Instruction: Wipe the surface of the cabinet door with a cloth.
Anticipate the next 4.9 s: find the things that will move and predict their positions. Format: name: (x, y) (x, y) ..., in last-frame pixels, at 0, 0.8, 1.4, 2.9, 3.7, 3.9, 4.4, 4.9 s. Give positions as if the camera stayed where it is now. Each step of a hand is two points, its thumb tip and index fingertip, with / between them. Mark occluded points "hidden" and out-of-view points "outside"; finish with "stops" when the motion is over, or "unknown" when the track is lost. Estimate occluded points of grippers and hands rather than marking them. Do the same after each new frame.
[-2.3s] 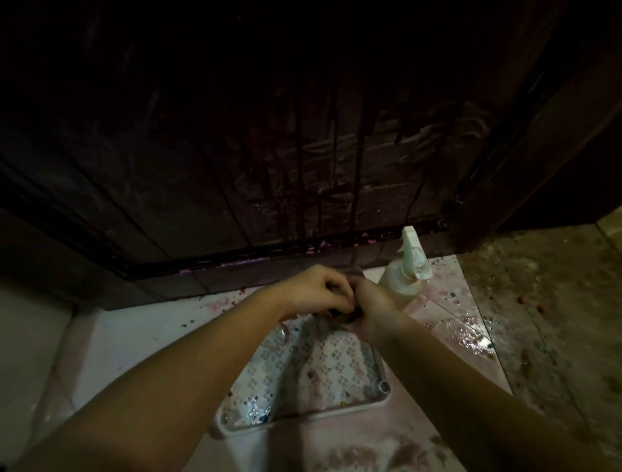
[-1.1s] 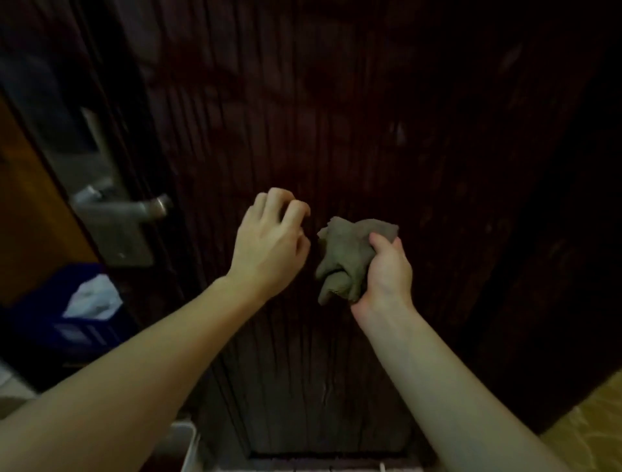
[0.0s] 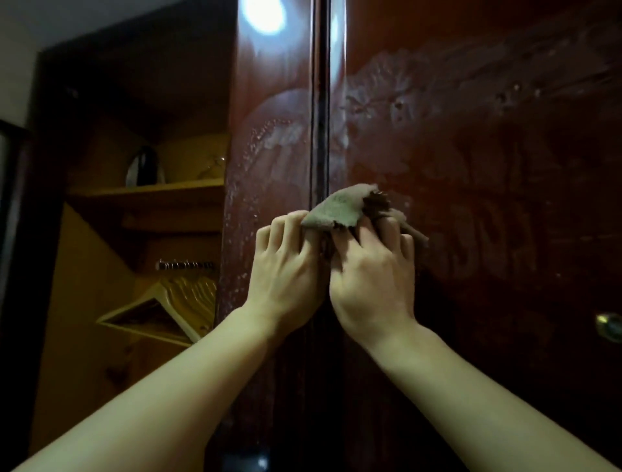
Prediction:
gray-brown cleaning cloth: (358, 209) (330, 163) (307, 128) (301, 161) (312, 126) (322, 148) (346, 141) (368, 123)
left hand: (322, 248)/(314, 221) (278, 219)/(266, 217) (265, 205)/(255, 197) (248, 197)/(241, 179) (258, 175)/(254, 157) (270, 175)/(262, 161) (294, 180)/(276, 144) (306, 164)/(289, 129)
right hand: (335, 244)/(333, 232) (295, 189)/(294, 162) (270, 164)/(272, 132) (263, 203)/(264, 174) (275, 164)/(275, 139) (288, 190)/(286, 163) (308, 178)/(310, 149) (333, 157)/(327, 121)

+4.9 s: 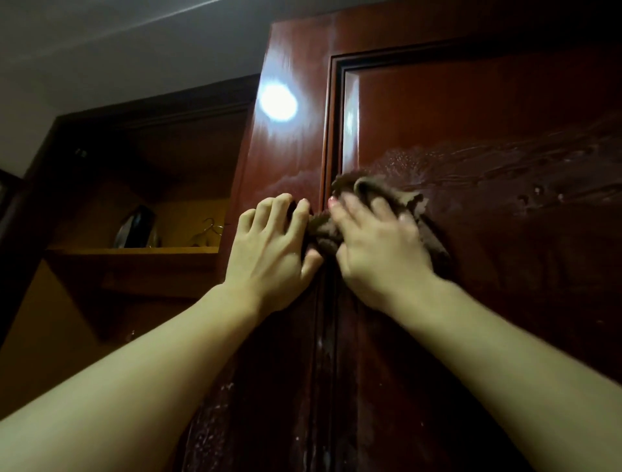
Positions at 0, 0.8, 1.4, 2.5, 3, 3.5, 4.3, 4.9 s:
gray-brown cleaning cloth: (381, 209) (424, 204) (485, 201) (589, 173) (608, 160) (621, 154) outside outside
left hand: (312, 248)/(295, 209) (354, 221)/(329, 196) (395, 217)/(368, 197) (496, 206)/(453, 189) (499, 200)/(454, 180) (520, 191)/(475, 168) (577, 176)/(525, 158) (576, 175)/(535, 156)
right hand: (343, 242)/(337, 203) (376, 240)/(373, 195) (434, 236)/(423, 187) (530, 207)/(522, 154) (553, 192)/(541, 143) (567, 186)/(558, 137) (619, 221)/(602, 162) outside

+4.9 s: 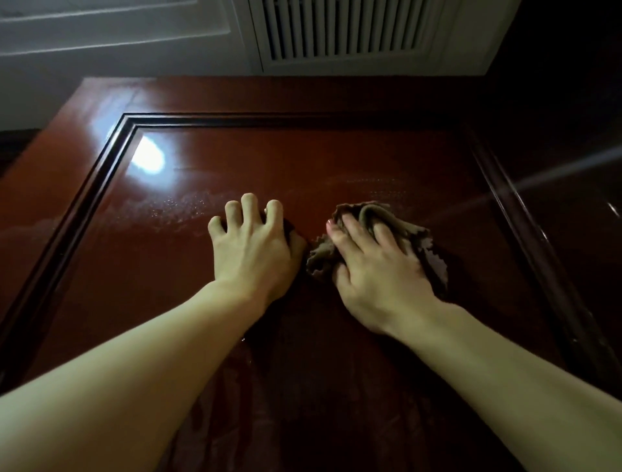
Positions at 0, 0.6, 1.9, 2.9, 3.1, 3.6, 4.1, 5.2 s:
gray-brown cleaning cloth: (379, 234) (413, 236) (392, 202) (256, 207) (192, 203) (304, 187) (289, 173) (491, 258)
left hand: (294, 232)/(267, 214) (319, 222)/(289, 200) (297, 226)/(268, 210) (178, 240)/(143, 228) (127, 242)/(103, 235) (208, 210)/(176, 195) (209, 209)/(181, 197) (406, 281)/(377, 252)
right hand: (337, 258)/(332, 212) (366, 257)/(367, 210) (344, 215)/(357, 178) (206, 223)/(208, 185) (148, 227)/(145, 189) (254, 197)/(268, 164) (255, 188)/(257, 156) (443, 292)/(435, 240)

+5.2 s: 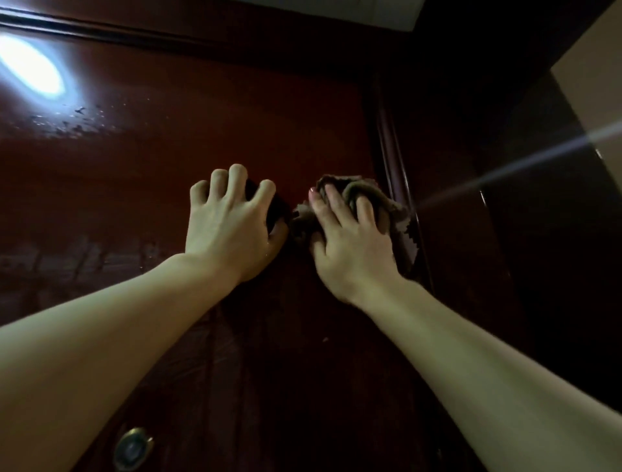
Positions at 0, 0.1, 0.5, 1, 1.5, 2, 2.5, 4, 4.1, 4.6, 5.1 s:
gray-brown cleaning cloth: (356, 204) (370, 228) (383, 211) (419, 236) (440, 248) (462, 287) (467, 318) (446, 307) (442, 332) (406, 306) (364, 274)
left hand: (282, 222)/(260, 194) (292, 225)/(267, 194) (323, 231)/(294, 200) (364, 251)/(334, 219) (390, 268)/(360, 222) (413, 297)/(374, 235) (422, 314)/(380, 246) (387, 326)/(350, 260) (389, 328)/(347, 258) (346, 320)/(302, 250) (290, 314)/(237, 247)
right hand: (311, 233)/(313, 185) (325, 261)/(327, 207) (340, 236)/(343, 189) (373, 265)/(373, 214) (397, 279)/(398, 226) (415, 321)/(417, 261) (422, 362)/(416, 306) (391, 340)/(392, 285) (395, 375)/(391, 321) (348, 346)/(353, 290) (303, 310)/(313, 250)

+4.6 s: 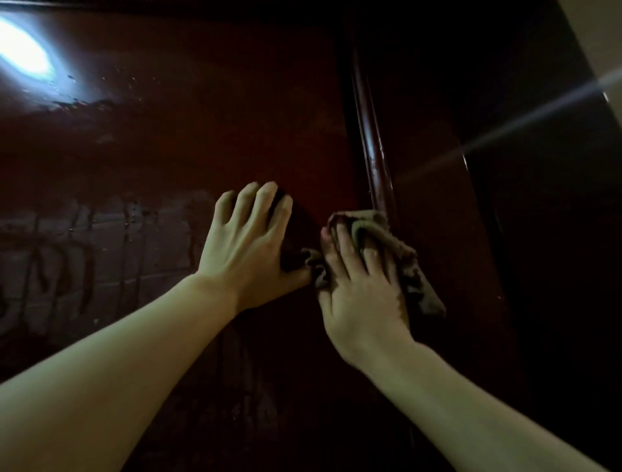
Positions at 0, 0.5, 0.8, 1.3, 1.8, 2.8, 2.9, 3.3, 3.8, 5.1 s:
gray-brown cleaning cloth: (374, 248) (332, 220) (305, 230) (268, 238) (226, 257) (131, 260) (123, 252) (88, 252) (38, 248) outside
left hand: (317, 263)/(277, 203) (263, 260)/(214, 203) (232, 280)/(185, 221) (180, 295)/(148, 230) (108, 293)/(77, 222) (27, 301)/(3, 233) (13, 303)/outside outside outside outside
right hand: (318, 286)/(327, 238) (276, 256)/(283, 201) (254, 270)/(256, 219) (211, 280)/(214, 227) (164, 315)/(183, 265) (59, 332)/(93, 283) (52, 322)/(81, 270) (15, 317)/(48, 263) outside outside

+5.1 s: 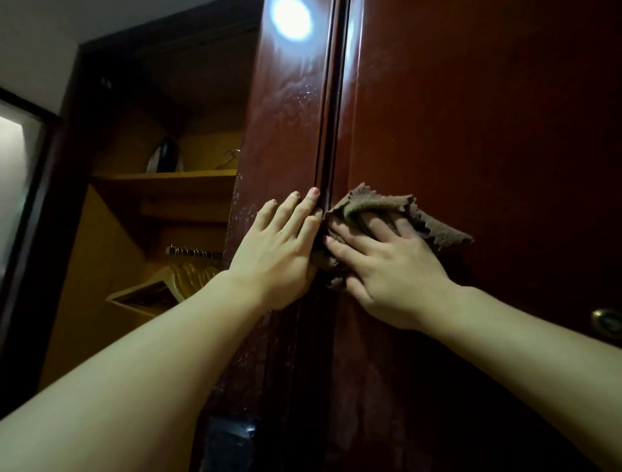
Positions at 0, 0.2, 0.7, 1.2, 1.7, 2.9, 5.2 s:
gray-brown cleaning cloth: (387, 219) (380, 188) (376, 235) (349, 242) (328, 220) (286, 200) hidden
left hand: (318, 255)/(310, 211) (322, 253)/(313, 207) (318, 268)/(313, 202) (274, 252)/(256, 208) (262, 234)/(247, 195) (226, 259)/(223, 204) unknown
right hand: (349, 280)/(342, 250) (342, 245)/(334, 216) (358, 286)/(341, 271) (324, 289)/(309, 266) (296, 253)/(288, 224) (256, 230)/(254, 199) unknown

